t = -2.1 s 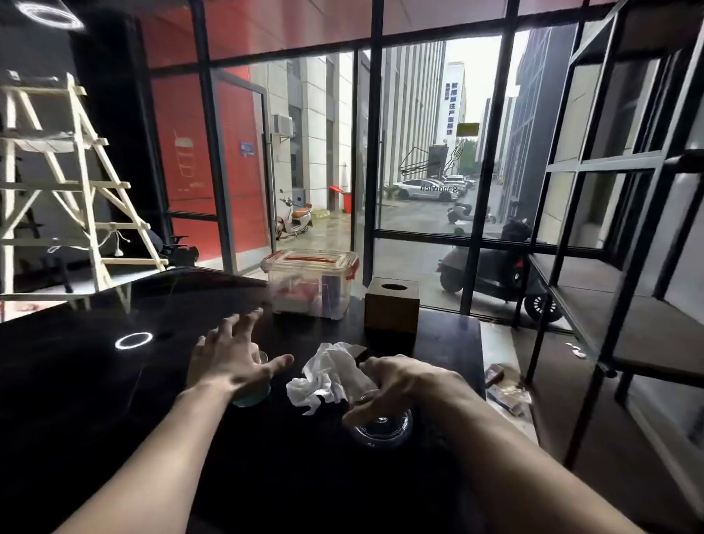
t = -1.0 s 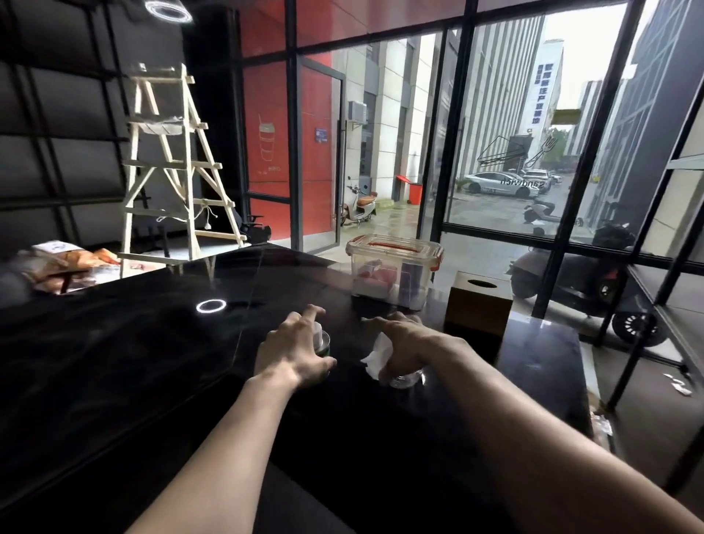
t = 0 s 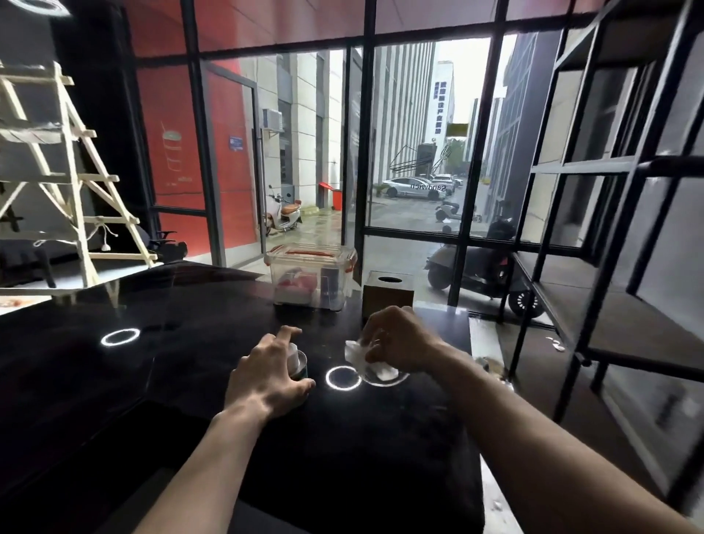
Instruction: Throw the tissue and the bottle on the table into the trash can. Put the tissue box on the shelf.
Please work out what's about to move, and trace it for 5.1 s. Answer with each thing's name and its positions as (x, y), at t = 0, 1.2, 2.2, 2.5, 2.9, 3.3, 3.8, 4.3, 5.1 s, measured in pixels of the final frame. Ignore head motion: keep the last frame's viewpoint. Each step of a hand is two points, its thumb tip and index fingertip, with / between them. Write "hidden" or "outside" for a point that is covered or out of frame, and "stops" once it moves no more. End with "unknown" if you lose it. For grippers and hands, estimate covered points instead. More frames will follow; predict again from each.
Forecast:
crumpled white tissue with clear plastic lid: (371, 362) (624, 466) outside outside outside hidden hidden hidden hidden
small clear bottle with white cap: (294, 362) (573, 463) outside outside hidden hidden hidden hidden hidden
left hand: (318, 383)/(302, 330) (592, 483)/(567, 424) outside outside outside outside/(482, 504) (574, 486)/(533, 435) (587, 419)/(551, 373) (568, 339)/(532, 305)
right hand: (364, 359)/(361, 347) (625, 467)/(611, 457) outside outside outside outside/(518, 525) (583, 495)/(572, 464) (606, 427)/(592, 395) (579, 356)/(568, 333)

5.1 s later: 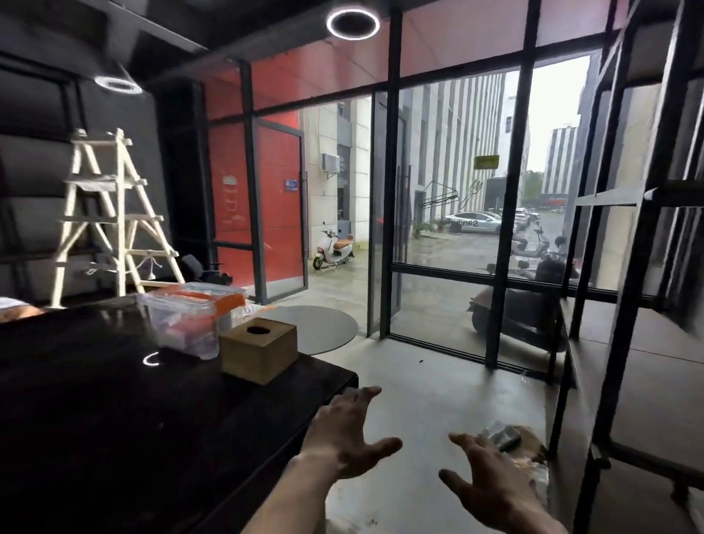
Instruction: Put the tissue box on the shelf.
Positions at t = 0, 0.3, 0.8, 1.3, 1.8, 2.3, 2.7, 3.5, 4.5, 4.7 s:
wooden tissue box: (259, 349) (259, 349) (259, 349) (252, 355) (331, 348) (518, 398) (512, 388) (473, 306) (583, 301) (617, 320)
left hand: (400, 439)/(381, 381) (275, 352)/(250, 318) (208, 321)/(198, 323) (220, 330)/(224, 335) (299, 328)/(299, 331) (494, 372)/(487, 374) (493, 365)/(487, 368) (464, 289)/(460, 295) (573, 285)/(574, 291) (608, 305)/(609, 310)
right hand: (436, 466)/(447, 426) (339, 400)/(355, 378) (260, 336)/(286, 337) (250, 337)/(276, 338) (343, 336)/(353, 329) (553, 381)/(552, 373) (542, 370)/(542, 366) (486, 292)/(487, 294) (591, 294)/(600, 297) (621, 309)/(634, 317)

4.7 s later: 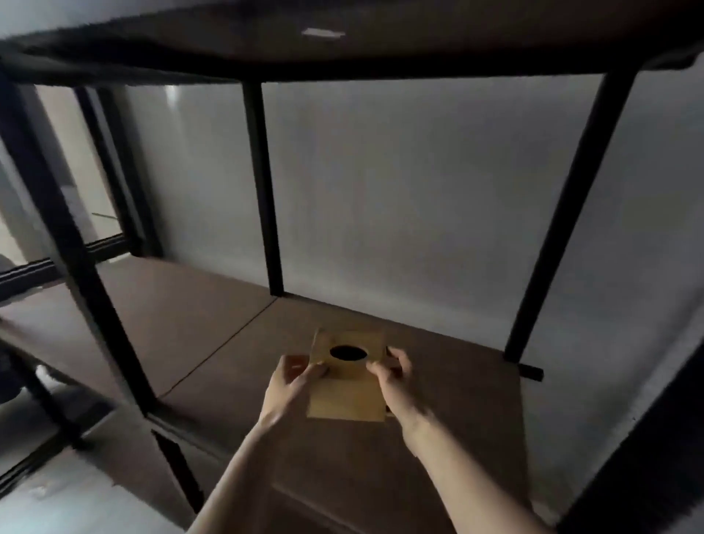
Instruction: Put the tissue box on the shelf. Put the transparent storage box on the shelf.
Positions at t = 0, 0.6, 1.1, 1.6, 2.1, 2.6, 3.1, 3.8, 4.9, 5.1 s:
wooden tissue box: (348, 374) (434, 452) (427, 490) (426, 489) (432, 505) stops
left hand: (326, 362)/(316, 363) (409, 439)/(410, 424) (409, 477)/(402, 466) (393, 475)/(386, 461) (353, 459)/(337, 412) (373, 527)/(364, 461) outside unknown
right hand: (367, 358)/(377, 349) (460, 449)/(471, 436) (452, 501)/(466, 476) (435, 477)/(464, 458) (385, 460)/(396, 419) (396, 533)/(414, 490) outside unknown

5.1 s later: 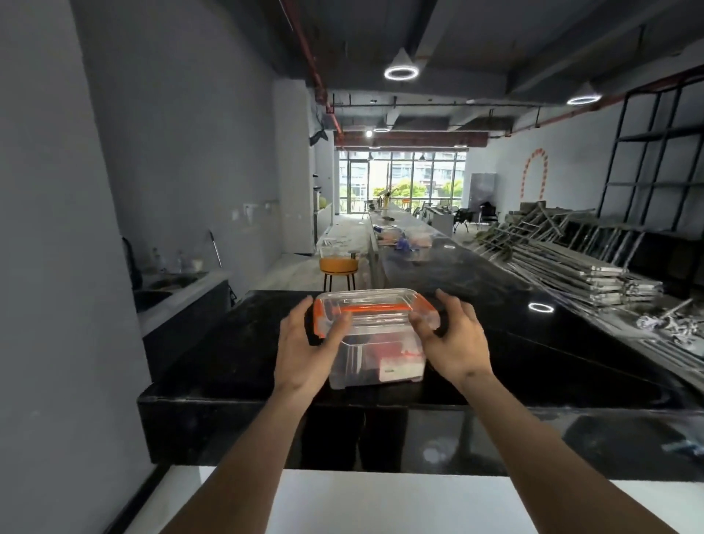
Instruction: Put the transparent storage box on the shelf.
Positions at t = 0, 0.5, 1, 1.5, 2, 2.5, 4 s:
transparent storage box with orange handle: (375, 337) (375, 337) (363, 338) (131, 401) hidden hidden hidden
left hand: (349, 312)/(312, 292) (329, 295)/(300, 305) (332, 310)/(300, 306) (33, 399)/outside unknown
right hand: (411, 313)/(438, 290) (408, 292)/(437, 293) (394, 309)/(418, 303) (175, 354)/(216, 331) unknown

